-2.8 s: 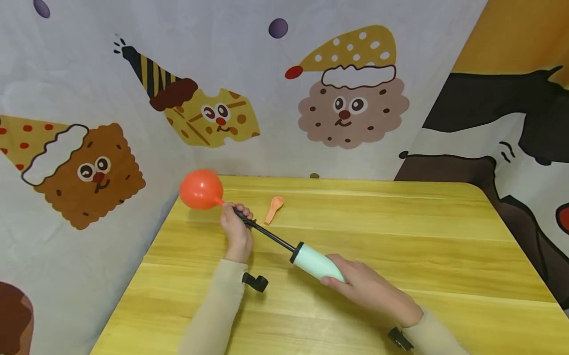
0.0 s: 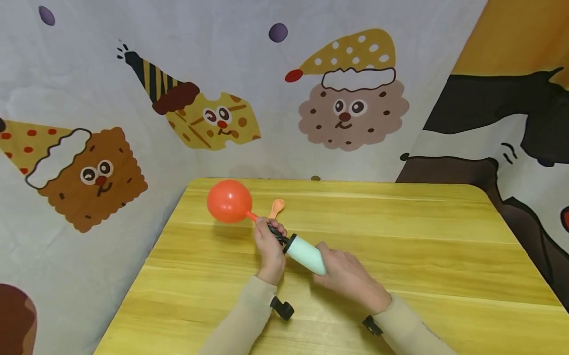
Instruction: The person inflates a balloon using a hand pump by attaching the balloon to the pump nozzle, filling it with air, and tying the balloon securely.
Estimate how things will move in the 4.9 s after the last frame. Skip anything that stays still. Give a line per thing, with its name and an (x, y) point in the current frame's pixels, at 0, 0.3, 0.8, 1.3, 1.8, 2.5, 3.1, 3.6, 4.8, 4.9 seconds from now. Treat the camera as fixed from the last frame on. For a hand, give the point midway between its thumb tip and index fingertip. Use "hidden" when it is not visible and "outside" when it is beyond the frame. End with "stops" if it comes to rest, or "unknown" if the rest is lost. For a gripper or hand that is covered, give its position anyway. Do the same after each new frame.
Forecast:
red balloon: (229, 201) (225, 198) (204, 200) (206, 203) (221, 200) (215, 197) (208, 199) (230, 199) (201, 202) (204, 201)
mint green hand pump: (307, 255) (304, 254) (316, 263) (315, 263) (305, 256) (309, 256) (317, 262) (308, 257) stops
left hand: (266, 219) (258, 216) (236, 214) (239, 216) (257, 218) (248, 213) (243, 213) (265, 219) (236, 215) (241, 215)
right hand: (317, 266) (316, 267) (332, 278) (330, 277) (316, 268) (321, 270) (330, 276) (318, 269) (325, 273) (323, 271)

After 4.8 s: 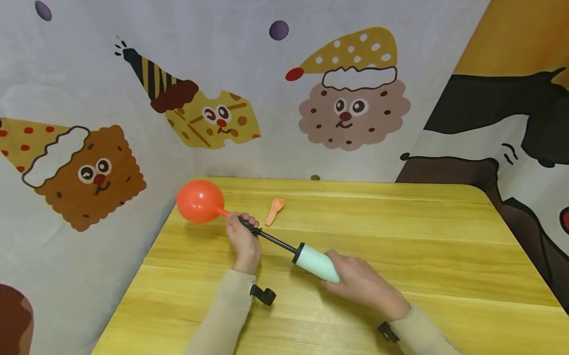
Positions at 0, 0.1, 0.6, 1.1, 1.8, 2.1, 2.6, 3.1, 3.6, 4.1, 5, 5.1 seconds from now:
red balloon: (200, 201) (203, 200) (223, 202) (187, 197) (210, 195) (226, 196) (221, 186) (207, 190) (228, 183) (236, 183) (204, 187) (200, 187)
mint green hand pump: (311, 260) (310, 258) (300, 255) (313, 262) (309, 260) (307, 257) (306, 251) (310, 265) (305, 255) (303, 252) (307, 262) (309, 263)
left hand: (235, 215) (241, 215) (259, 220) (227, 210) (247, 213) (263, 217) (254, 206) (237, 203) (259, 205) (268, 208) (236, 202) (232, 203)
right hand: (325, 273) (323, 271) (309, 266) (325, 275) (320, 273) (314, 271) (314, 266) (324, 281) (311, 268) (305, 261) (322, 277) (323, 279)

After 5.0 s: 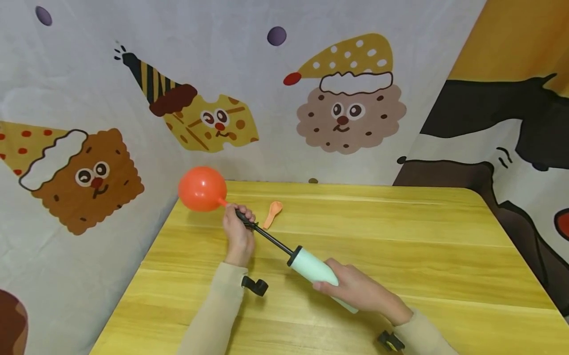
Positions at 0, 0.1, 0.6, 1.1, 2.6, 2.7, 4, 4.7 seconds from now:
red balloon: (202, 189) (198, 189) (208, 193) (231, 192) (198, 196) (201, 196) (222, 192) (211, 197)
left hand: (234, 205) (230, 205) (244, 210) (266, 217) (229, 209) (233, 210) (254, 211) (246, 213)
right hand: (319, 280) (321, 281) (316, 279) (305, 265) (325, 282) (325, 282) (309, 268) (318, 278)

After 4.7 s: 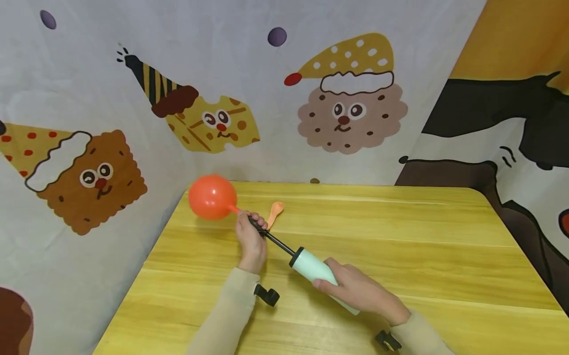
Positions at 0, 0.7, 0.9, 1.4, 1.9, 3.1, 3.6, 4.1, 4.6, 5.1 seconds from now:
red balloon: (212, 197) (231, 193) (233, 190) (203, 194) (222, 195) (203, 195) (220, 193) (229, 194) (201, 194) (216, 192)
mint green hand pump: (308, 265) (301, 255) (304, 258) (314, 272) (307, 267) (313, 265) (304, 264) (298, 258) (311, 266) (307, 263)
left hand: (247, 213) (265, 216) (262, 213) (238, 211) (252, 217) (238, 210) (252, 216) (263, 217) (237, 209) (251, 214)
right hand: (319, 278) (306, 265) (310, 268) (327, 286) (317, 280) (326, 279) (313, 275) (305, 266) (324, 277) (317, 274)

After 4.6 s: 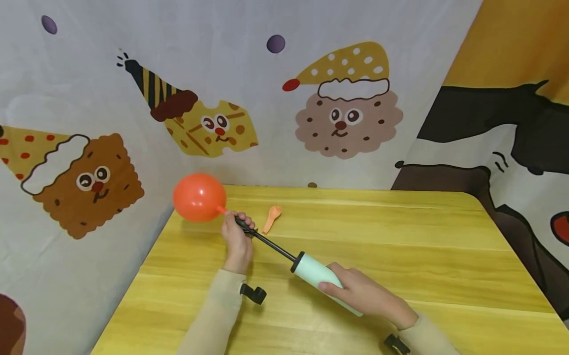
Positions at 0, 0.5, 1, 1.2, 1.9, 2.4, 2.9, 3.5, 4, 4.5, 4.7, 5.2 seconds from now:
red balloon: (199, 197) (214, 196) (230, 198) (230, 195) (207, 202) (220, 205) (232, 203) (224, 198) (226, 185) (268, 180) (271, 187) (298, 193)
mint green hand pump: (309, 269) (305, 267) (301, 261) (300, 260) (311, 270) (301, 265) (298, 261) (303, 264) (354, 253) (418, 245) (424, 247) (429, 251)
left hand: (235, 213) (249, 218) (265, 222) (263, 220) (241, 219) (255, 223) (266, 223) (251, 217) (252, 215) (266, 226) (272, 229) (290, 238)
right hand: (321, 281) (315, 278) (306, 269) (306, 269) (322, 281) (309, 274) (304, 268) (309, 269) (361, 259) (428, 255) (435, 256) (379, 247)

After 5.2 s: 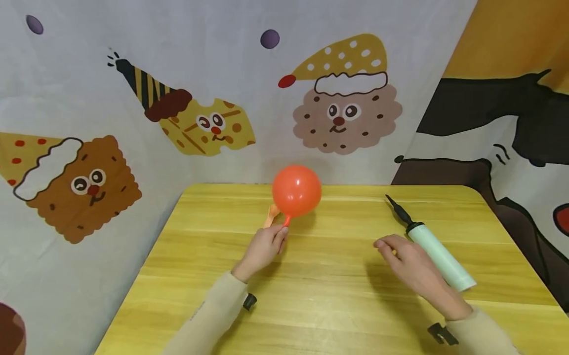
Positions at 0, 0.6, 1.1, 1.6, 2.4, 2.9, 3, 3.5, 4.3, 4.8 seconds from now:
red balloon: (296, 191) (331, 205) (316, 197) (331, 185) (292, 220) (271, 226) (265, 220) (273, 227) (281, 235) (256, 230)
left hand: (289, 237) (318, 248) (317, 249) (319, 258) (330, 237) (302, 229) (293, 227) (304, 241) (318, 249) (296, 235)
right hand: (379, 245) (321, 233) (314, 226) (332, 213) (322, 236) (329, 244) (334, 249) (329, 249) (326, 246) (358, 243)

